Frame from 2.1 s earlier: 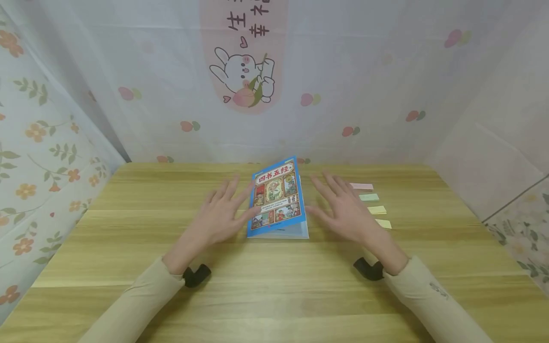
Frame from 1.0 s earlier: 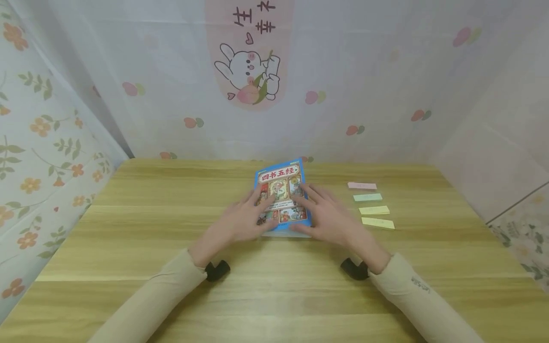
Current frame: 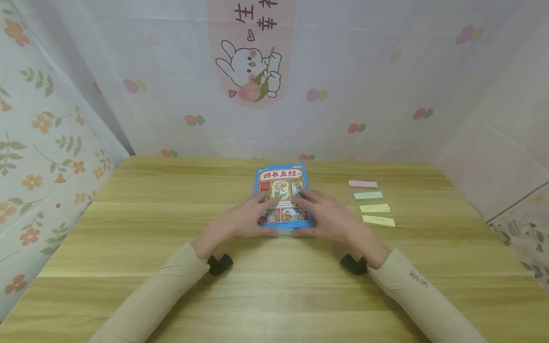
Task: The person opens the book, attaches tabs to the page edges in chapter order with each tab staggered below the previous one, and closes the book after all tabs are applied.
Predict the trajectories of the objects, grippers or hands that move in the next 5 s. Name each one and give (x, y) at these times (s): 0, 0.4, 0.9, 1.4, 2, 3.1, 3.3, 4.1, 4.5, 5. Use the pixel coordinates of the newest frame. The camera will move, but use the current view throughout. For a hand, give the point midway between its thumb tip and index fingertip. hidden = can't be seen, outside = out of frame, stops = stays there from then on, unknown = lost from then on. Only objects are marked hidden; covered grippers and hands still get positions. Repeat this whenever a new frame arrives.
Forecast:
left hand: (282, 216) (281, 215) (280, 214) (278, 214) (276, 215) (281, 213) (283, 213) (285, 186) (286, 175) (288, 173)
right hand: (295, 217) (297, 214) (295, 210) (295, 209) (296, 204) (304, 189) (307, 186) (295, 188) (289, 187) (279, 188)

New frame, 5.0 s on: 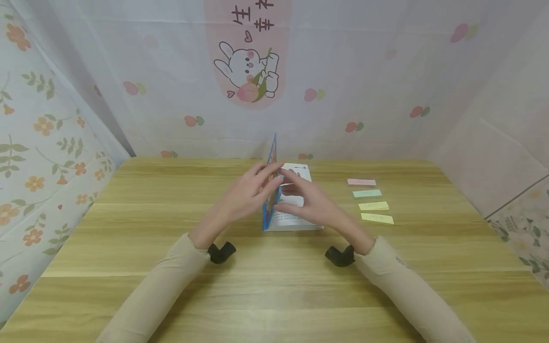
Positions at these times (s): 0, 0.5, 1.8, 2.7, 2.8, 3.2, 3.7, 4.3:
blue illustrated book: (280, 194) (280, 196) (271, 194) (266, 196) stops
left hand: (286, 172) (278, 172) (241, 177) (245, 192) (247, 193) (252, 197) stops
right hand: (278, 187) (272, 190) (262, 201) (258, 206) (258, 207) (258, 208) (258, 208) (261, 196)

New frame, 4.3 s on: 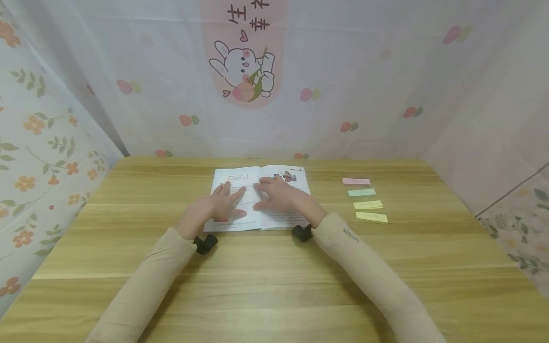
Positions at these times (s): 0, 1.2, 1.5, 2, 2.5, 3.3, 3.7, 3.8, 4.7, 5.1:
right hand: (256, 196) (256, 183) (256, 186) (258, 197) (257, 198) (258, 211) (261, 219) stops

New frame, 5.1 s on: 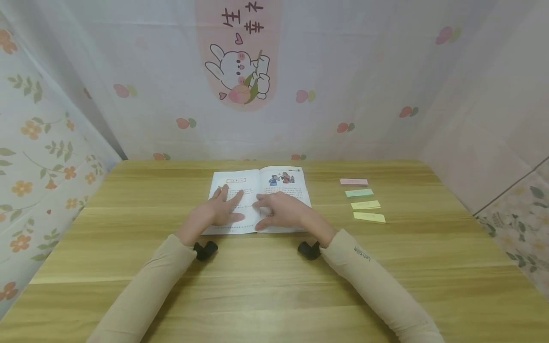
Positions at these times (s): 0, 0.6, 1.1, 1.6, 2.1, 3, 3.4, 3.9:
right hand: (256, 219) (257, 217) (269, 202) (283, 186) (305, 174) (337, 173) (346, 176) (356, 180)

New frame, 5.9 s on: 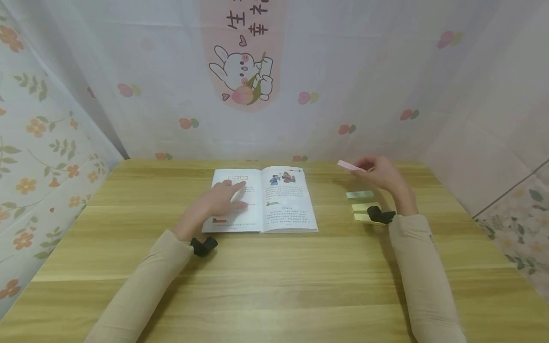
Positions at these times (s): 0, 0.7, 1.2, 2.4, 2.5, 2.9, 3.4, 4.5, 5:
pad of pink sticky tabs: (352, 168) (339, 160) (321, 161) (294, 173) (293, 173) (292, 171) (290, 172) (280, 169) (276, 165)
single pink sticky tab: hidden hidden hidden hidden hidden hidden (291, 170) (291, 160) (297, 153)
left hand: (248, 193) (261, 174) (270, 169) (290, 176) (289, 176) (287, 175) (285, 175) (278, 171) (274, 166)
right hand: (357, 171) (345, 164) (327, 166) (298, 177) (298, 177) (301, 174) (303, 171) (311, 161) (316, 154)

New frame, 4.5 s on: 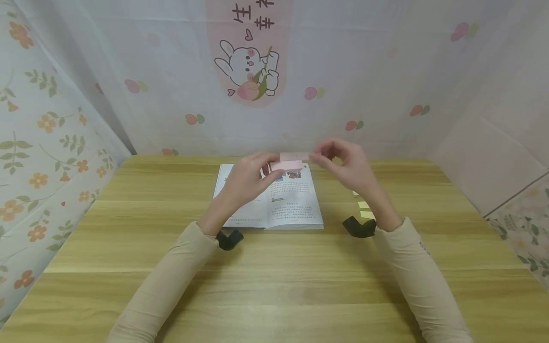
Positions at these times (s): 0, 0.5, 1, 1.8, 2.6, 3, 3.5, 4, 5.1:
pad of pink sticky tabs: (285, 166) (281, 162) (265, 152) (230, 143) (207, 154) (200, 162) (193, 173) (190, 178) (190, 179)
left hand: (284, 168) (279, 163) (262, 154) (227, 144) (203, 153) (195, 161) (188, 170) (185, 177) (186, 168)

